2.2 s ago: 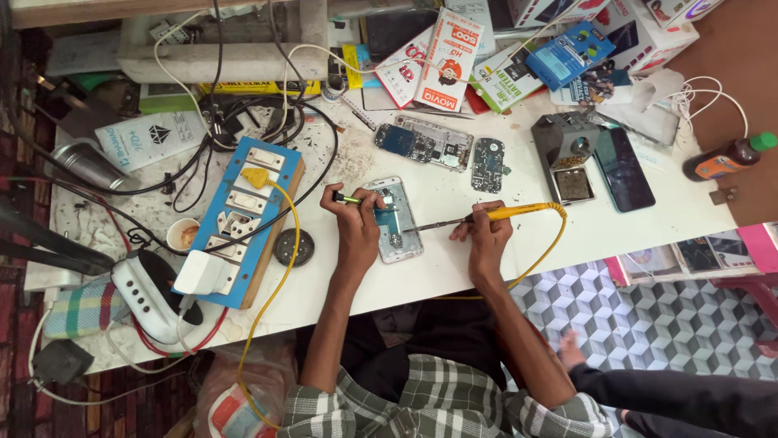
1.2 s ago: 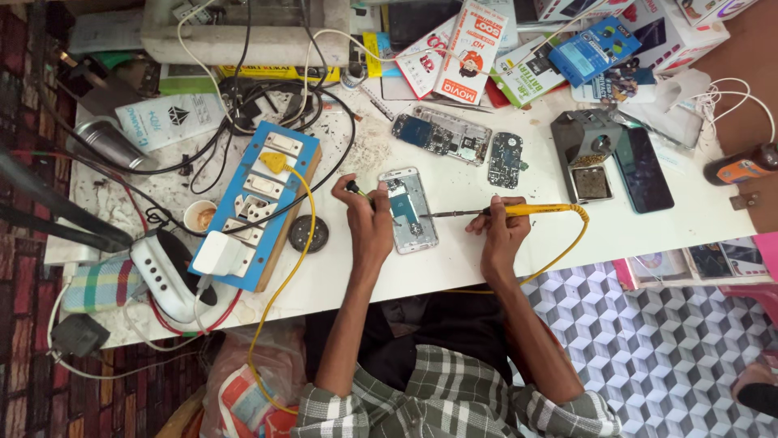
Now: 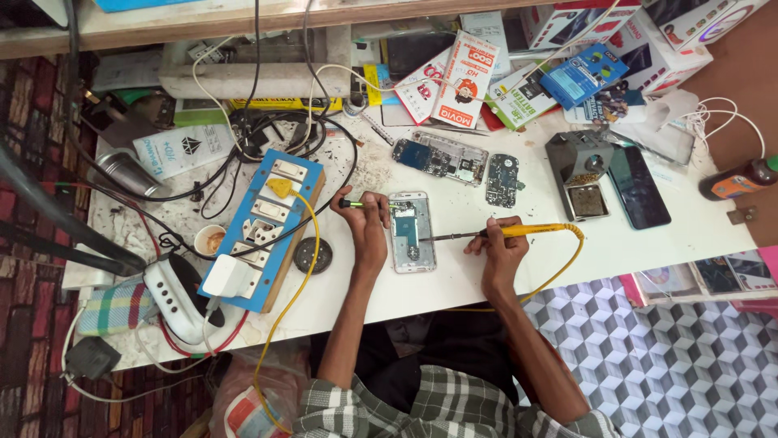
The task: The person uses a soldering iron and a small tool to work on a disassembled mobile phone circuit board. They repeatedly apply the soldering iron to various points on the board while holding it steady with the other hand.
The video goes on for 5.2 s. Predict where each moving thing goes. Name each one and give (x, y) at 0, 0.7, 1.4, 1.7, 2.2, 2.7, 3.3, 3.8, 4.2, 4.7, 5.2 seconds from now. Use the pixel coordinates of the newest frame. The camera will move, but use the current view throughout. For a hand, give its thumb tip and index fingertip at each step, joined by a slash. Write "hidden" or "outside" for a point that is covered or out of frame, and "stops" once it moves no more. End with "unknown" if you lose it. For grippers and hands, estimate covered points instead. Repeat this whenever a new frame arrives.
left hand: (370, 193)/(359, 189) (379, 188)/(370, 181) (373, 186)/(364, 181) (361, 197)/(356, 192) (375, 200)/(364, 193) (376, 200)/(366, 194) (376, 202)/(366, 196) (378, 204)/(367, 202) stops

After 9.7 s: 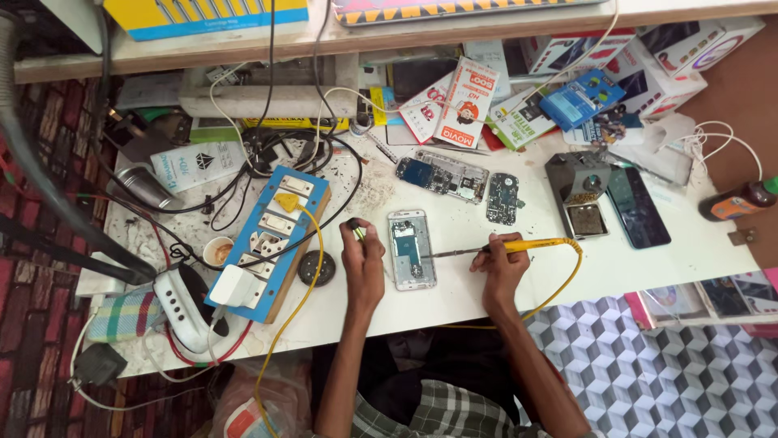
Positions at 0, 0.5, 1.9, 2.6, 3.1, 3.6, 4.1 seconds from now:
yellow soldering iron: (514, 246) (519, 247) (526, 248) (536, 254) stops
small green and black screwdriver: (359, 231) (397, 218) (394, 252) (445, 201) (447, 191) (450, 181) hidden
white phone chassis with blue board: (411, 251) (412, 251) (420, 259) stops
small dark circuit board: (502, 198) (502, 198) (502, 198) (502, 198) (504, 180) (442, 202) (370, 227)
left hand: (371, 230)/(371, 231) (414, 238)/(393, 202) (425, 286)/(383, 254) (469, 206)/(447, 210) (505, 215)/(503, 204) (452, 205)/(451, 192) (367, 248)/(356, 248)
right hand: (493, 237)/(492, 244) (500, 234)/(499, 242) (518, 233)/(515, 244) stops

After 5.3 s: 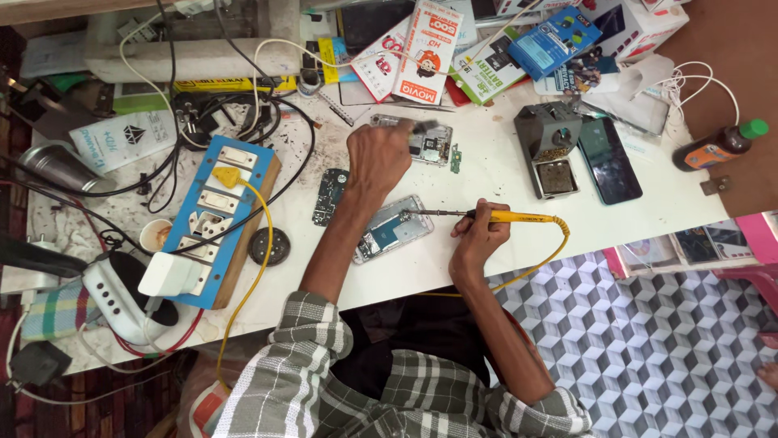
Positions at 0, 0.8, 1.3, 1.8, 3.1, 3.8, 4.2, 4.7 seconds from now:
small green and black screwdriver: hidden (364, 225) (368, 210) (377, 226) (318, 199) (329, 194) (349, 193) (340, 200)
phone motherboard with dark blue shield: (412, 141) (388, 145) stops
left hand: (402, 136)/(405, 126) (385, 259)/(356, 219) (385, 237)/(360, 215) (380, 246)/(376, 219) (328, 191)/(331, 176) (340, 187)/(345, 175) (358, 190)/(364, 177) (351, 192)/(352, 177)

